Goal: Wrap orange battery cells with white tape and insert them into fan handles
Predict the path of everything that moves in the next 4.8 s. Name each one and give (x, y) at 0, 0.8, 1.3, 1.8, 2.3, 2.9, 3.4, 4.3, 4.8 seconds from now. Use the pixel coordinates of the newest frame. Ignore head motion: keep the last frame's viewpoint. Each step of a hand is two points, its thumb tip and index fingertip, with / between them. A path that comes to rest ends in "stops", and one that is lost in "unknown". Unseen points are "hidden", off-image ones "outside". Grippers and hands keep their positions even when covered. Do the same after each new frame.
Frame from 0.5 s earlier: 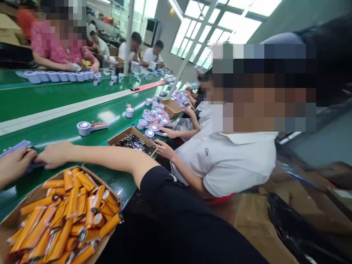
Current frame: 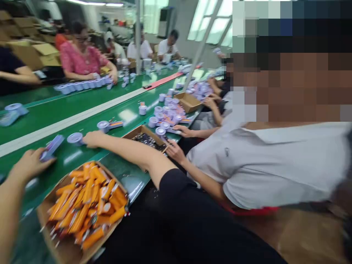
white tape roll: hidden outside outside outside outside outside (47, 250) stops
orange battery cell: hidden hidden hidden hidden outside (79, 188) (81, 200) (62, 158) (66, 162)
lavender fan housing: (21, 186) (5, 249) stops
lavender fan housing: outside outside outside outside outside outside (25, 172) (56, 168) (50, 167)
lavender fan housing: outside outside outside outside outside outside outside outside (1, 168)
right hand: (94, 140)/(90, 135) (112, 247)/(104, 257) outside (66, 215)/(62, 214) outside/(51, 250) (93, 183)/(100, 166) (101, 192)/(103, 173) (69, 161)/(60, 158) (70, 167)/(66, 165)

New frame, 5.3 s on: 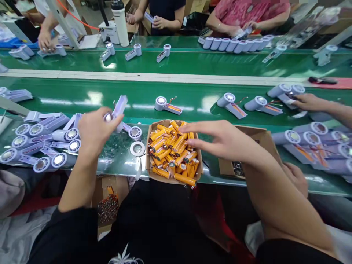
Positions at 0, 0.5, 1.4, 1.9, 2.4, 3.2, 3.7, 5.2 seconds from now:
white tape roll: (137, 149) (138, 147) (128, 160) (137, 167) (149, 182) (164, 175) (167, 156) (167, 155)
orange battery cell: hidden hidden hidden (166, 151) (170, 171) (194, 163) (225, 165) (210, 176)
lavender fan housing: (115, 111) (113, 136) stops
left hand: (124, 113)/(114, 111) (133, 154)/(139, 151) (121, 167)/(132, 164) (129, 172)/(140, 172) (139, 184)/(151, 187) (157, 181)/(170, 181) (162, 165)/(167, 157) unknown
right hand: (184, 143)/(183, 131) (171, 192)/(165, 186) (159, 136)/(152, 133) (166, 152)/(160, 139) (161, 192)/(163, 165) (183, 168)/(188, 147) (227, 165)/(231, 148) (215, 187)/(218, 169)

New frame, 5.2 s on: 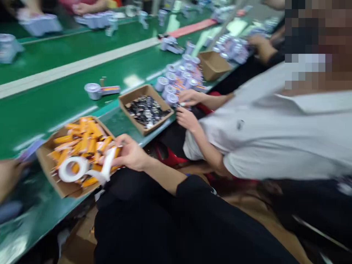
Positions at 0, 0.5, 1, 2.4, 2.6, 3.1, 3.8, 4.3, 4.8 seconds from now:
orange battery cell: (112, 156) (130, 143) (2, 91) (56, 114) (64, 109) (71, 107) (77, 106) (85, 106) (90, 103)
lavender fan housing: hidden hidden (62, 120) (67, 118) (75, 115) (79, 113) (83, 110) (87, 109) (93, 106)
right hand: (112, 163)/(122, 143) (119, 152)/(120, 132) (39, 106)/(30, 86) (73, 119)/(68, 116) (75, 113)/(71, 111) (72, 102)/(73, 102) (85, 110)/(78, 107) (92, 111)/(90, 109) (92, 95)/(92, 97)

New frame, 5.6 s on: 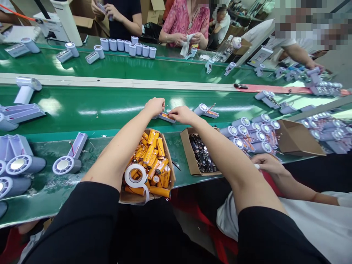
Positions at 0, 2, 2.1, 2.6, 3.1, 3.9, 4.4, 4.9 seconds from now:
white tape roll: (135, 175) (135, 175) (135, 175) (129, 181) (94, 193) (124, 208) (140, 209) (129, 177)
orange battery cell: (167, 117) (190, 118) stops
orange battery cell: hidden hidden hidden hidden (142, 185) (133, 232) (162, 226) (195, 189)
lavender fan housing: (163, 116) (180, 111) (186, 117) stops
lavender fan housing: hidden hidden hidden (29, 145) (29, 145) (29, 145) (29, 145) (60, 120)
left hand: (162, 110)/(163, 109) (177, 111)/(178, 103) (172, 118)/(175, 110) (129, 194)/(130, 188) (85, 202)/(97, 201) (113, 216)/(123, 216) (138, 217)/(144, 212) (85, 119)/(80, 124)

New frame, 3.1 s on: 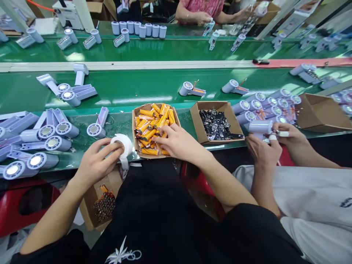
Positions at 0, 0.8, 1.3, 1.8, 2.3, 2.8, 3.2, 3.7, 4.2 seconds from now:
white tape roll: (122, 145) (144, 156) (156, 159) (146, 139) stops
orange battery cell: (159, 133) (157, 147) (180, 126) (203, 137) (199, 127) (135, 80) (136, 92) (142, 95) (157, 90)
lavender fan housing: (77, 96) (77, 96) (77, 96) (92, 90) (118, 91) (128, 93) (132, 94) (137, 95) (149, 87)
left hand: (115, 151)/(124, 150) (137, 161)/(144, 163) (155, 164)/(160, 162) (106, 95)/(102, 101) (114, 101)/(118, 99) (131, 97)/(131, 97) (134, 92)/(135, 93) (138, 93)/(138, 92) (147, 114)/(148, 107)
right hand: (160, 145)/(154, 140) (153, 148)/(149, 148) (178, 127)/(189, 114) (196, 144)/(207, 135) (198, 135)/(211, 128) (139, 90)/(137, 82) (141, 101)/(136, 96) (147, 99)/(145, 98) (165, 91)/(160, 93)

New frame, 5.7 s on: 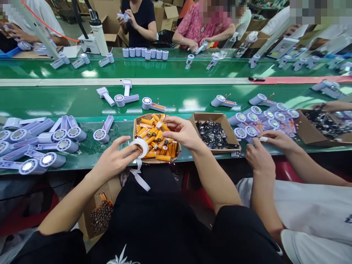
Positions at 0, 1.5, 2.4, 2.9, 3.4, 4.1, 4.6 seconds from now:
white tape roll: (139, 148) (148, 161) (156, 147) (160, 142) stops
orange battery cell: (164, 127) (159, 152) (178, 127) (202, 121) (196, 114) (157, 103) hidden
lavender fan housing: (125, 100) (125, 100) (125, 100) (125, 100) (148, 103) (151, 105) (154, 104)
left hand: (129, 153)/(142, 153) (138, 165)/(144, 168) (158, 153)/(161, 150) (161, 134)/(161, 133) (146, 108)/(147, 107) (153, 103)/(153, 103) (156, 100)/(157, 100)
right hand: (161, 136)/(158, 122) (165, 162)/(157, 147) (174, 130)/(179, 121) (198, 123)/(209, 117) (192, 121)/(204, 110) (158, 108)/(155, 102) (157, 110)/(155, 107)

